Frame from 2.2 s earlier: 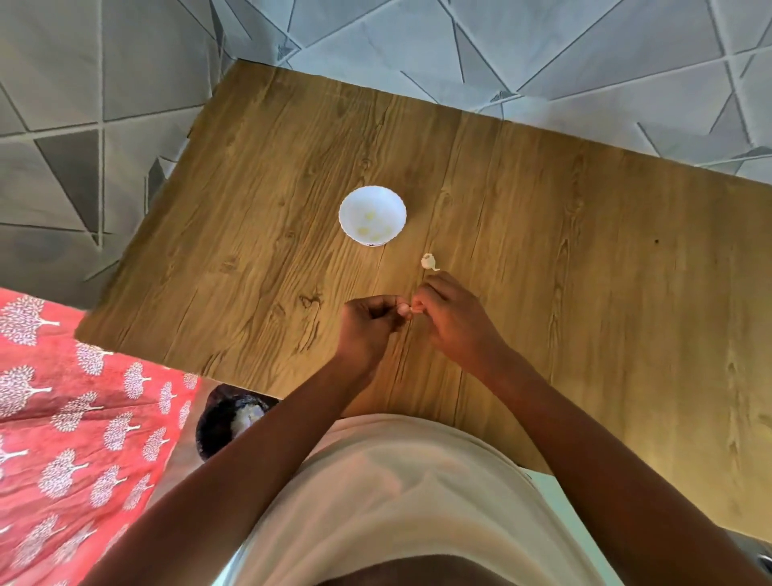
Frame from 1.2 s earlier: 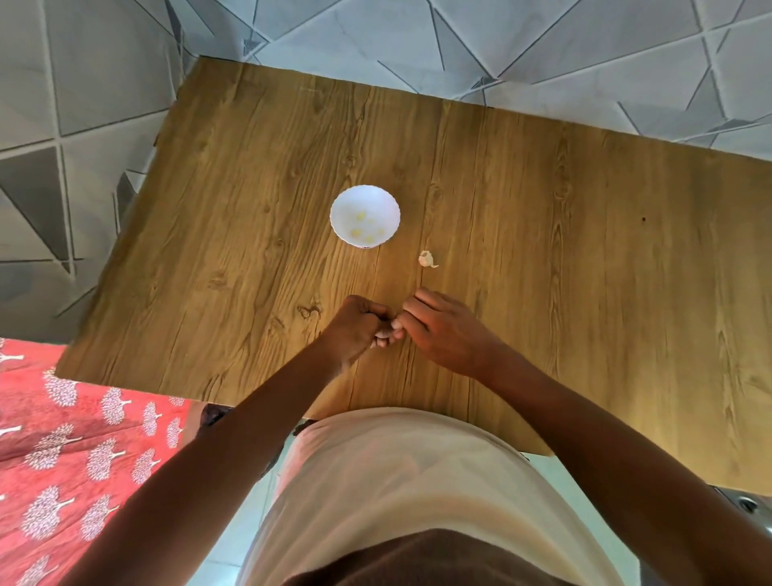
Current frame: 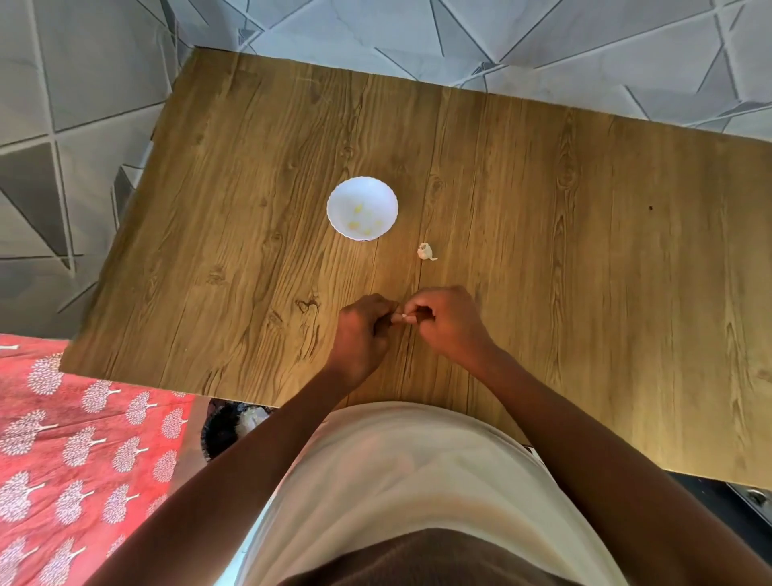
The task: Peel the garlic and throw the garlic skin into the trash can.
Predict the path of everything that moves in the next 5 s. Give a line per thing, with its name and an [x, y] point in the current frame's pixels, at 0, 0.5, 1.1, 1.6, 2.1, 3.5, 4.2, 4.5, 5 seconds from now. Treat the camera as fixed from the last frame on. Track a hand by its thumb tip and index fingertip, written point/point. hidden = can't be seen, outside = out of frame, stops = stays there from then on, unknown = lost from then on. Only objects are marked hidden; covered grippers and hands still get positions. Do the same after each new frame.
right hand: [412, 317]/[406, 318] [409, 315]/[405, 318] [414, 317]/[411, 321] [412, 313]/[408, 319] [408, 315]/[404, 317] [410, 327]/[404, 332] [413, 316]/[414, 317] [404, 312]/[408, 294] [407, 314]/[417, 300]

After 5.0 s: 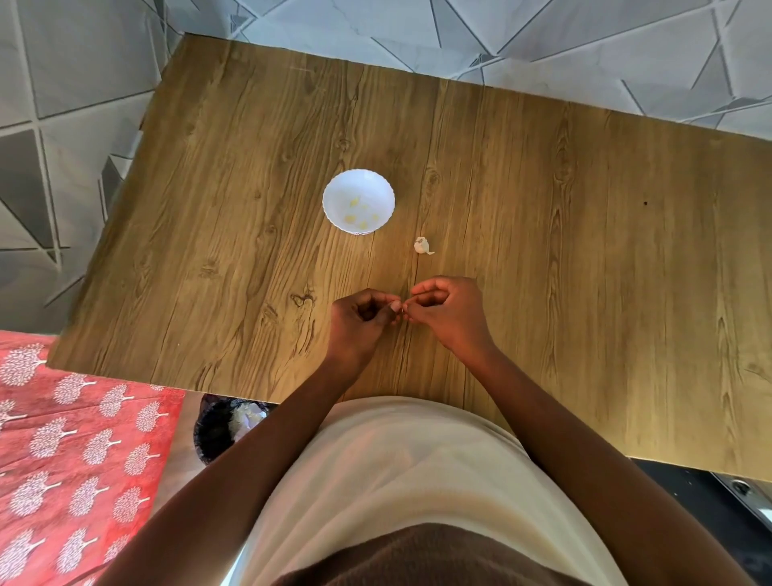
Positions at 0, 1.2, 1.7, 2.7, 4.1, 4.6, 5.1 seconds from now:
small garlic clove: [399, 306] [402, 303] [400, 300] [341, 316] [345, 310] stops
garlic skin scraps: hidden hidden hidden [411, 299] hidden [351, 335] [163, 473]
left hand: [395, 308]/[396, 302] [400, 307]/[399, 288] [394, 305]/[394, 295] [330, 323]/[332, 310] [327, 329]/[337, 316] [311, 333]/[321, 325] [160, 462]/[168, 444]
right hand: [404, 308]/[414, 294] [409, 302]/[417, 294] [409, 302]/[416, 295] [423, 304]/[420, 290] [401, 323]/[390, 308] [352, 345]/[345, 335] [176, 475]/[159, 479]

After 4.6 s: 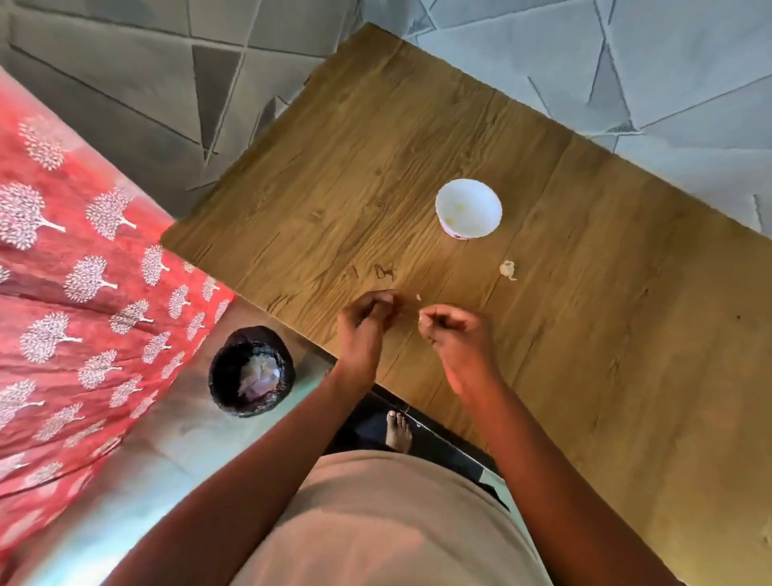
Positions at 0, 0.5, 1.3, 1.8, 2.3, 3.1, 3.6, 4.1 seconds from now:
garlic skin scraps: [423, 318] [215, 367] [241, 379] hidden hidden hidden hidden hidden
left hand: [387, 303]/[398, 299] [210, 360]/[222, 347] [236, 387]/[236, 381] [217, 368]/[237, 362] [197, 372]/[204, 367] [380, 329]/[397, 311] [418, 288]/[415, 289] [447, 212]/[470, 198]
right hand: [420, 328]/[419, 316] [224, 375]/[211, 370] [246, 379]/[243, 375] [233, 374]/[234, 369] [217, 367]/[212, 364] [430, 346]/[426, 336] [488, 320]/[484, 306] [483, 317]/[483, 301]

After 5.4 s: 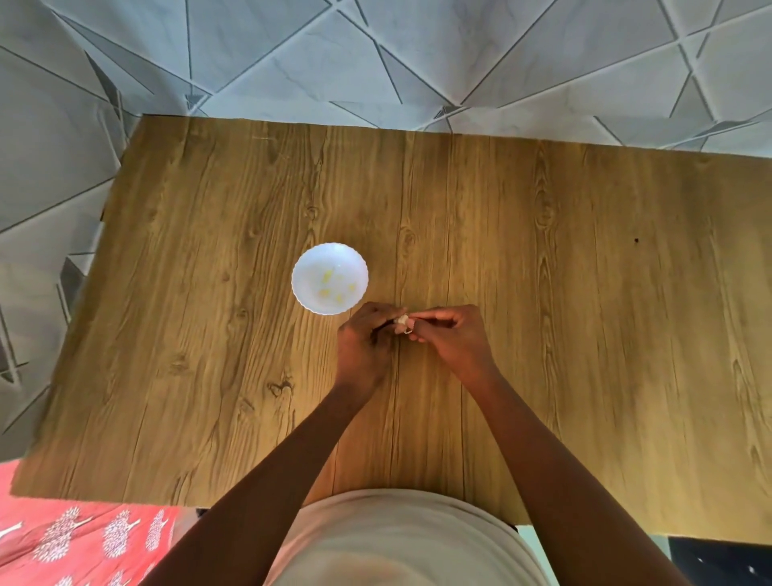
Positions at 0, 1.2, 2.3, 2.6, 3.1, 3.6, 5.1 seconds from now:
small garlic clove: hidden [404, 353] hidden hidden [396, 382] [398, 374] [400, 369]
left hand: [388, 328]/[401, 310] [391, 359]/[403, 345] [358, 398]/[358, 379] [357, 397]/[358, 374] [381, 400]/[384, 378] [390, 383]/[393, 374] [387, 389]/[392, 376]
right hand: [409, 321]/[409, 314] [413, 357]/[409, 343] [393, 388]/[393, 386] [395, 370]/[400, 368] [398, 385]/[397, 380] [396, 364]/[398, 377] [408, 371]/[392, 375]

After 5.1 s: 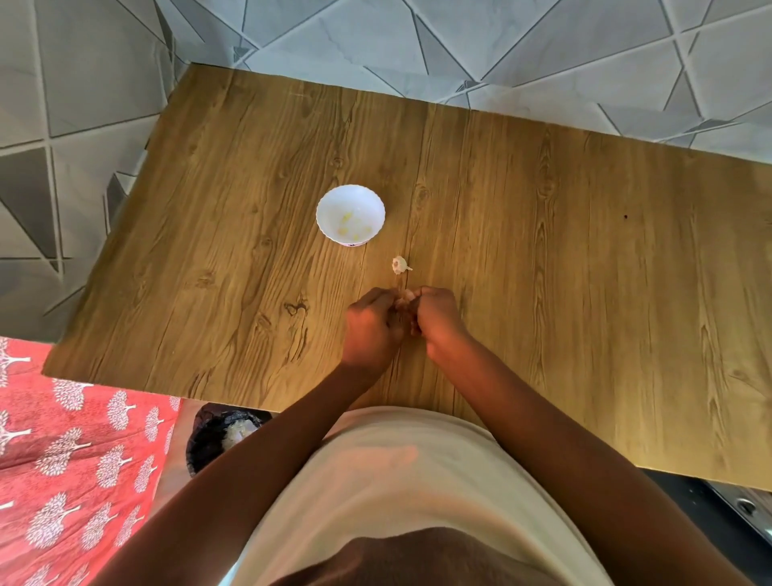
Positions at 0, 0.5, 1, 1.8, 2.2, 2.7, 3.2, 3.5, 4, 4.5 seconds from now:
right hand: [413, 305]/[398, 304] [413, 293]/[410, 300] [413, 295]/[409, 304] [410, 301]/[411, 290] [408, 309]/[412, 296] [406, 300]/[416, 291] [413, 304]/[419, 296] [417, 298]/[408, 290] stops

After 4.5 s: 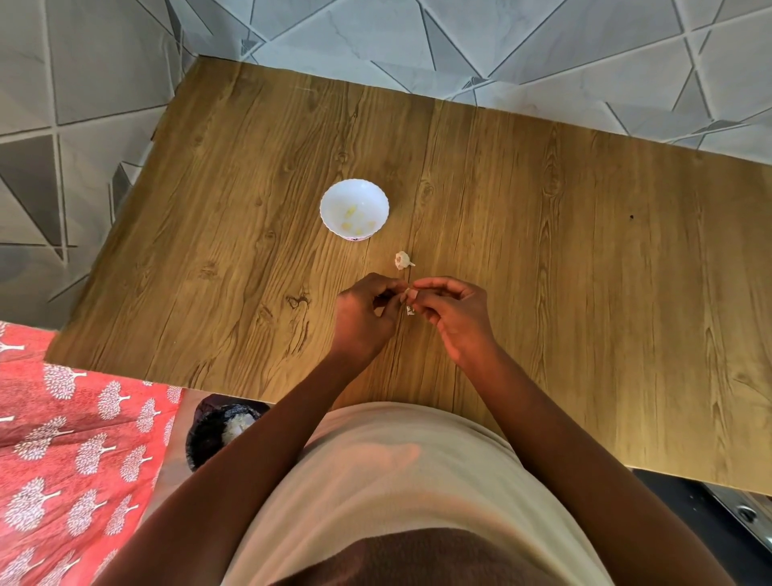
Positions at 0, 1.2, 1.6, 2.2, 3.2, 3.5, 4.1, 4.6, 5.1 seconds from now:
small garlic clove: [404, 295] [397, 292] [400, 294] [403, 301] [352, 304] stops
garlic skin scraps: [409, 311] [409, 311] [409, 311] [409, 311] hidden hidden hidden hidden [337, 351]
left hand: [400, 296]/[403, 284] [387, 295]/[394, 287] [387, 289]/[390, 286] [385, 309]/[394, 301] [314, 334]/[320, 316] [326, 332]/[330, 318] [352, 338]/[355, 324] [349, 336]/[354, 325] [318, 323]/[348, 313]
right hand: [412, 296]/[416, 287] [399, 298]/[415, 283] [408, 293]/[417, 281] [414, 298]/[420, 287] [359, 295]/[351, 291] [366, 293]/[363, 289] [409, 325]/[400, 290] [402, 355]/[398, 342] [341, 351]/[341, 340]

